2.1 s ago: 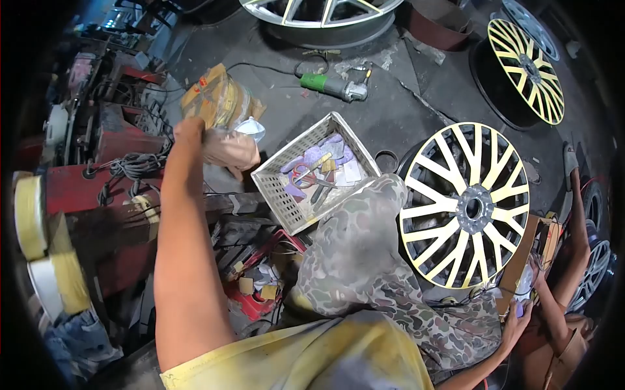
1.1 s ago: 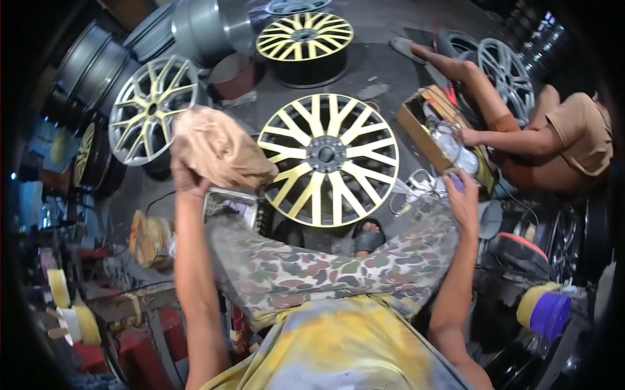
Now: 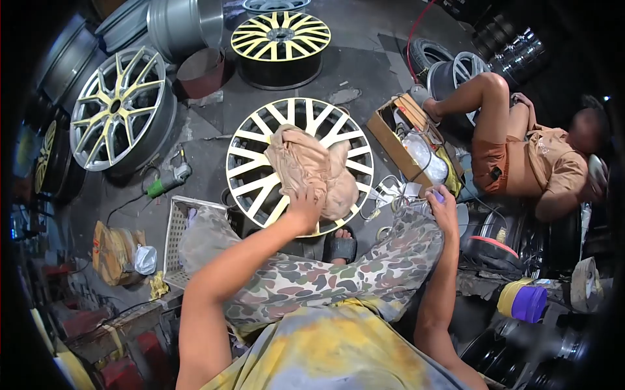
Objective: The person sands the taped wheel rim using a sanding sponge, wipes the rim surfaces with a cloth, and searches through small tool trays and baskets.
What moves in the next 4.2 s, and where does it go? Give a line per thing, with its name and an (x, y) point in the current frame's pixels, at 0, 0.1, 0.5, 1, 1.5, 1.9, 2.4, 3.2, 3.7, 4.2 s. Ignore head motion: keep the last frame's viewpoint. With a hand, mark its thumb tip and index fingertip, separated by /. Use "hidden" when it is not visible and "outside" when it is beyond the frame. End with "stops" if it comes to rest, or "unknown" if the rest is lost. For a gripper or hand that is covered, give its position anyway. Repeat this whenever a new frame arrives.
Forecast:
beige cloth rag: (312, 172) (313, 173) (312, 173) (313, 172) (314, 169) (316, 170) (320, 170) (292, 111) (304, 140) (310, 150)
left hand: (310, 227)/(321, 192) (309, 232)/(319, 198) (313, 231)/(320, 199) (334, 217)/(325, 195) (327, 208)/(329, 193) (327, 212)/(328, 199) (331, 213)/(329, 196) (246, 74)/(275, 73) (307, 149)/(311, 131) (330, 143)/(343, 124)

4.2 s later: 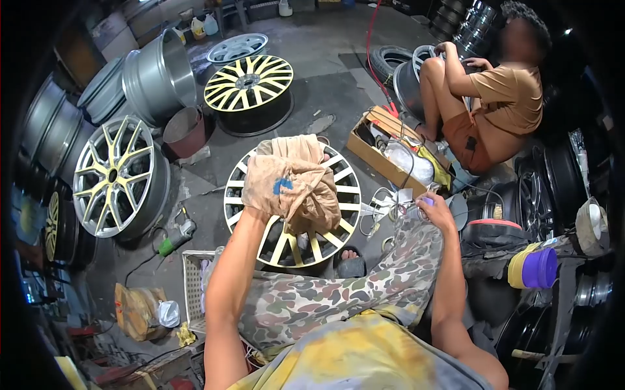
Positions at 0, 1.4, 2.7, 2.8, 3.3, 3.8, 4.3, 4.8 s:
beige cloth rag: (293, 187) (267, 166) (258, 175) (258, 175) (262, 175) (269, 176) (273, 171) (282, 263)
left hand: (308, 177)/(316, 157) (266, 157)/(259, 133) (253, 145)/(256, 136) (257, 144)/(260, 138) (263, 140)/(264, 136) (267, 146)/(263, 139) (278, 155)/(270, 137) (266, 205)/(255, 184)

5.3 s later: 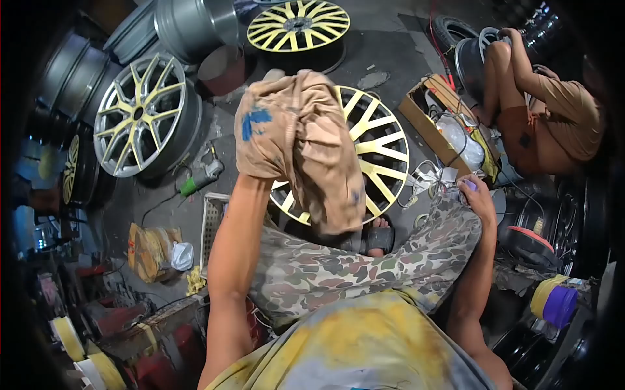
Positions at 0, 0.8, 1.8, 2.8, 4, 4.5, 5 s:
beige cloth rag: (301, 144) (333, 123) (251, 102) (319, 103) (280, 143) (291, 149) (341, 119)
left hand: (293, 109)/(290, 95) (292, 86)/(296, 78) (259, 73)/(267, 64) (314, 114)/(309, 103) (323, 149)/(316, 142) (301, 150)/(295, 125) (296, 106)/(307, 106)

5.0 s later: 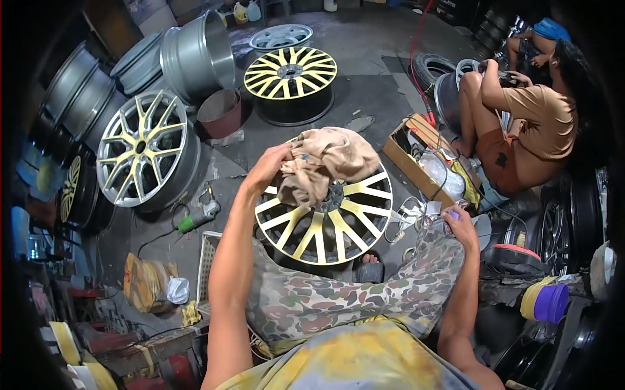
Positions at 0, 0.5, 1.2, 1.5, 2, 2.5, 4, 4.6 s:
beige cloth rag: (325, 164) (296, 174) (356, 172) (356, 172) (356, 172) (349, 180) (411, 151) (429, 172)
purple sanding sponge: (454, 215) (454, 215) (455, 214) (440, 206) (363, 196) (308, 160) (286, 151) (286, 146)
left hand: (289, 152)/(298, 153) (278, 147)/(289, 154) (289, 157)/(292, 150) (333, 188)/(335, 182) (359, 205)/(361, 203) (308, 161)/(301, 162) (285, 154)/(277, 155) (286, 152)/(279, 152)
right hand: (443, 212)/(444, 213) (443, 212)/(444, 214) (445, 212)/(446, 212) (431, 200)/(433, 195) (361, 185)/(352, 174) (371, 216)/(372, 206) (446, 141)/(434, 136) (477, 151)/(466, 145)

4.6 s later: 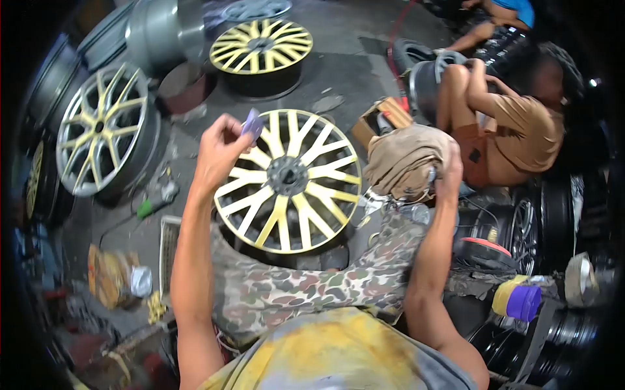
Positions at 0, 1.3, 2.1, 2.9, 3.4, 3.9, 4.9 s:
beige cloth rag: (407, 163) (287, 197) (472, 131) (296, 177) (288, 184) (285, 181) (293, 176)
purple sanding sponge: (251, 126) (211, 119) (189, 129) (192, 131) (186, 136) (190, 137) (211, 132)
left hand: (251, 133)/(243, 133) (209, 126)/(206, 129) (189, 135)/(184, 137) (192, 136)/(187, 137) (185, 141)/(180, 142) (190, 142)/(184, 144) (210, 136)/(203, 137)
right hand: (458, 145)/(446, 137) (282, 185)/(279, 178) (494, 126)/(498, 118) (279, 179)/(275, 170) (270, 177)/(270, 174) (273, 179)/(274, 172) (275, 179)/(272, 166)

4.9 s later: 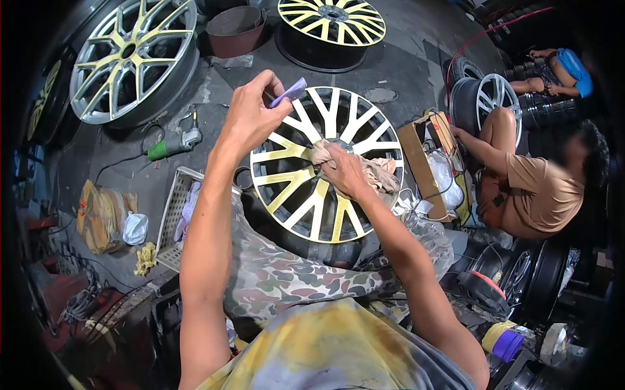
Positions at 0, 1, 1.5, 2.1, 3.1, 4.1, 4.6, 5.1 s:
beige cloth rag: (363, 174) (361, 174) (366, 177) (368, 173) (398, 226) (420, 228) stops
purple sanding sponge: (289, 94) (259, 104) (268, 101) (269, 107) (340, 148) (392, 197) (373, 222) (404, 199)
left hand: (285, 98)/(276, 95) (252, 109)/(245, 105) (263, 107)/(254, 103) (264, 112)/(255, 109) (334, 147)/(329, 139) (345, 187)/(336, 184) (296, 163)/(287, 137) (301, 180)/(293, 159)
right hand: (325, 162)/(325, 147) (322, 167)/(321, 155) (332, 176)/(335, 163) (332, 164)/(332, 153) (401, 206)/(398, 203) (392, 196)/(395, 195) (373, 214)/(368, 215) (409, 191)/(405, 195)

